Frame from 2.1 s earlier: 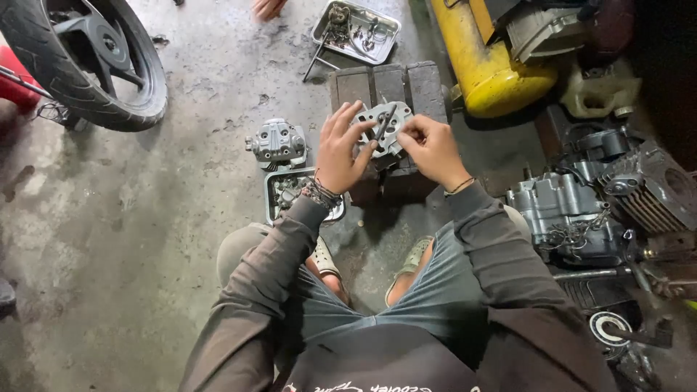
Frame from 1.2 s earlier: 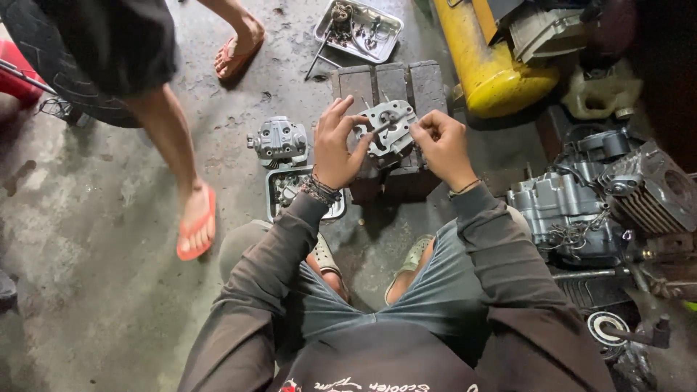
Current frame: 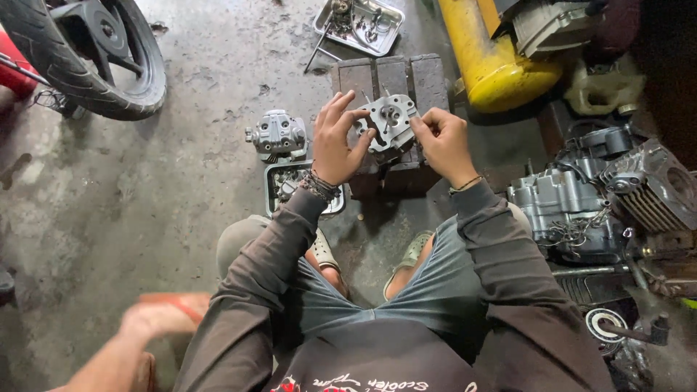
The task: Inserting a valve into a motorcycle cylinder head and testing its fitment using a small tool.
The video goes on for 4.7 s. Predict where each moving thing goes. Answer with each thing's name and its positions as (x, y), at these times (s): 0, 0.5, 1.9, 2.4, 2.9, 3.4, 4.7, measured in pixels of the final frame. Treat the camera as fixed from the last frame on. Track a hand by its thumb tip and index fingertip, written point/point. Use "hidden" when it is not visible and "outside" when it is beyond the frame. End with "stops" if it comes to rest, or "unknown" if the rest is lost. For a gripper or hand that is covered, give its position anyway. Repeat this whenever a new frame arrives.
right hand: (413, 118)/(418, 131) (414, 120)/(424, 92) (410, 121)/(410, 131) (412, 117)/(410, 125) (408, 123)/(407, 130) (412, 121)/(412, 119) (410, 120)/(411, 131)

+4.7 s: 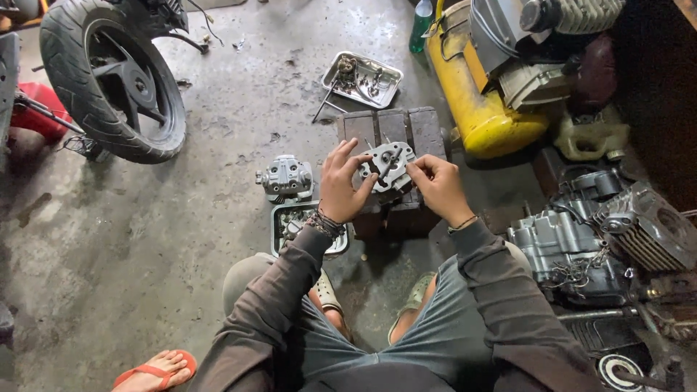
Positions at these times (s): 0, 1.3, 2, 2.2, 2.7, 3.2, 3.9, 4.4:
left hand: (377, 175)/(372, 158) (380, 177)/(374, 160) (372, 168)/(377, 158) (372, 167)/(377, 158) (379, 179)/(374, 153) (382, 194)/(376, 167) stops
right hand: (409, 164)/(411, 174) (409, 166)/(406, 162) (389, 160)/(386, 155) (388, 160)/(388, 157) (394, 169)/(395, 146) (411, 159)/(412, 144) (403, 168)/(401, 161) (409, 160)/(410, 140)

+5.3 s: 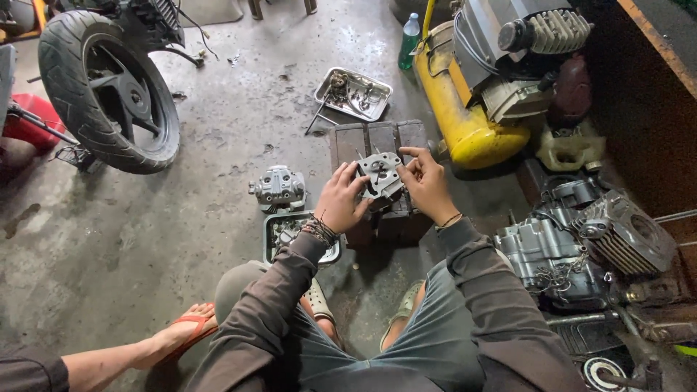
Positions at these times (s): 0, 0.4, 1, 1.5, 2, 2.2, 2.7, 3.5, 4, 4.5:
right hand: (400, 166)/(401, 151) (400, 166)/(401, 152) (399, 167)/(399, 153) (396, 169)/(395, 158) (395, 169)/(393, 161) (395, 170)/(392, 162) (394, 171)/(392, 163) (392, 175)/(391, 162) (394, 172)/(392, 160) (397, 169)/(398, 174)

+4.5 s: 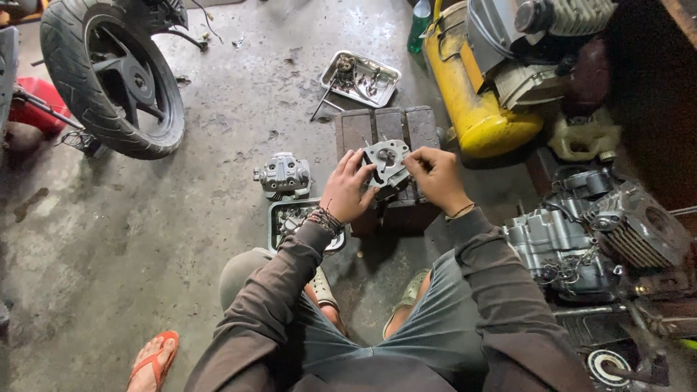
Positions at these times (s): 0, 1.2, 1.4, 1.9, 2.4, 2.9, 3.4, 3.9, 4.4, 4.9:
right hand: (404, 157)/(405, 162) (404, 156)/(404, 158) (403, 157)/(404, 158) (402, 156)/(404, 153) (398, 172)/(408, 137) (398, 167)/(398, 153) (399, 167)/(398, 157) (395, 169)/(394, 163) (401, 166)/(410, 134) (405, 161)/(404, 156)

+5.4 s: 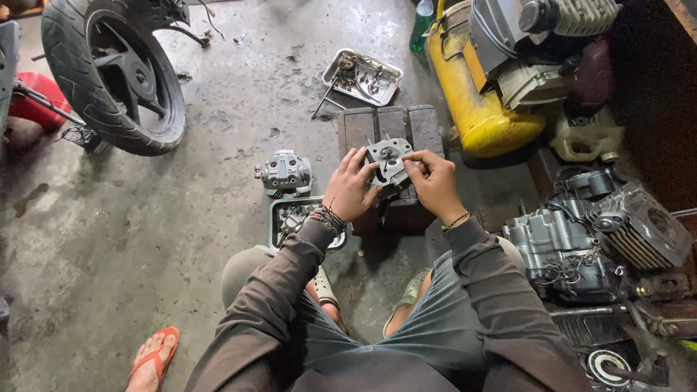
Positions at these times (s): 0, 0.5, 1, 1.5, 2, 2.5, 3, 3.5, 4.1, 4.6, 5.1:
right hand: (407, 161)/(403, 158) (405, 163)/(403, 165) (407, 160)/(406, 152) (408, 163)/(415, 134) (407, 160)/(409, 148) (401, 163)/(402, 152) (402, 164)/(402, 155) (386, 180)/(388, 141) (403, 166)/(409, 142) (400, 168)/(399, 157) (398, 170)/(396, 159)

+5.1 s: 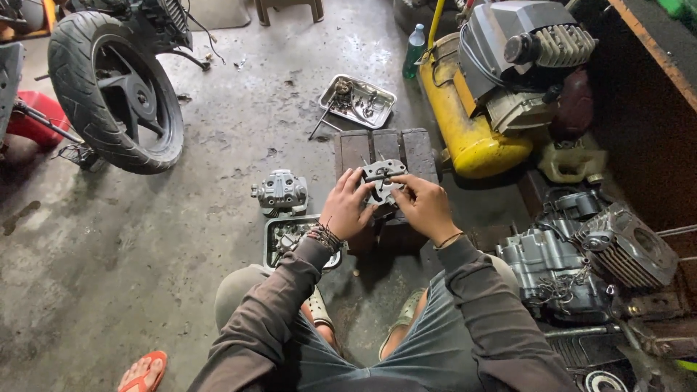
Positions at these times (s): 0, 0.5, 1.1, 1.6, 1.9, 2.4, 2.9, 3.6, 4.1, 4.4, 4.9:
right hand: (393, 191)/(390, 180) (400, 184)/(407, 188) (389, 192)/(393, 187) (394, 188)/(400, 188) (396, 185)/(400, 178) (396, 187)/(404, 165) (392, 190)/(393, 180) (387, 197)/(382, 185) (396, 186)/(397, 171) (394, 192)/(396, 173) (395, 189)/(399, 195)

